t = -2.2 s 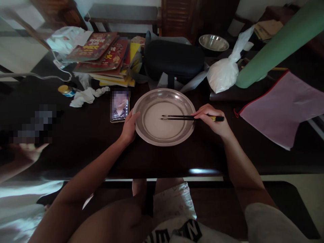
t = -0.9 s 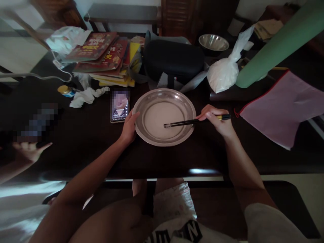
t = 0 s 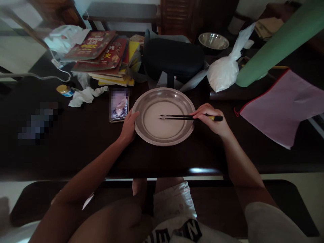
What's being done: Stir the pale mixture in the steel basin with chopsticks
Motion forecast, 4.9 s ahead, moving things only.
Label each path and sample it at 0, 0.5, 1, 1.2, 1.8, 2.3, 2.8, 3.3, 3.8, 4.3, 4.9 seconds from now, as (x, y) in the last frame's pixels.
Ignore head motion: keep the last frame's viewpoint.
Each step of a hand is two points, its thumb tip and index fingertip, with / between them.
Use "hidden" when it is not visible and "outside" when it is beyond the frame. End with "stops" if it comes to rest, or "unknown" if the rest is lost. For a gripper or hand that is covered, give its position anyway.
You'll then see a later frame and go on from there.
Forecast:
pair of black chopsticks: (191, 117) (199, 118) (190, 121) (198, 117) (189, 120) (195, 117) (200, 119) (190, 120) (196, 117) (198, 121) (194, 117)
right hand: (198, 117)/(194, 119) (204, 111)/(198, 117) (198, 117)/(194, 121) (204, 112)/(198, 117) (196, 118)/(193, 121) (201, 114)/(196, 117) (206, 111)/(199, 118) (198, 118)/(194, 121) (202, 113)/(197, 117) (203, 113)/(198, 119) (200, 115)/(196, 118)

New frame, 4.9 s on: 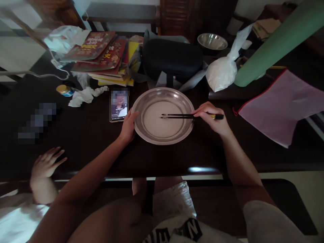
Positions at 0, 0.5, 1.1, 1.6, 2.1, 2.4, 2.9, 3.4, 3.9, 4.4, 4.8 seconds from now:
right hand: (198, 114)/(194, 117) (205, 110)/(198, 116) (198, 116)/(193, 121) (196, 116)/(191, 119) (200, 112)/(195, 116) (195, 116)/(192, 119) (201, 111)/(196, 115) (202, 111)/(197, 117) (197, 115)/(193, 119) (202, 110)/(197, 116) (204, 109)/(198, 116)

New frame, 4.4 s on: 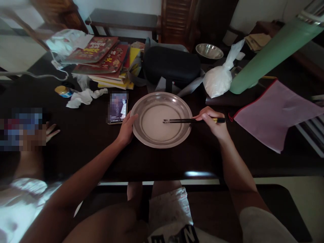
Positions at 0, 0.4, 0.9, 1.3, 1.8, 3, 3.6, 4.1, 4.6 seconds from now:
pair of black chopsticks: (194, 121) (196, 122) (188, 124) (186, 122) (194, 120) (192, 124) (194, 120) (191, 125) (188, 121)
right hand: (200, 115)/(194, 121) (201, 115)/(195, 121) (195, 119)/(191, 124) (194, 120)/(190, 124) (199, 116)/(193, 120) (199, 116)/(193, 123) (200, 115)/(194, 120) (198, 118)/(193, 123) (195, 120)/(191, 123)

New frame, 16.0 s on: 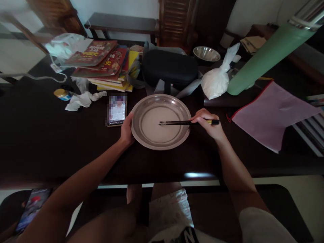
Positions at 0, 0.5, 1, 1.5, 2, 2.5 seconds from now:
left hand: (136, 113)/(141, 113) (140, 120)/(141, 111) stops

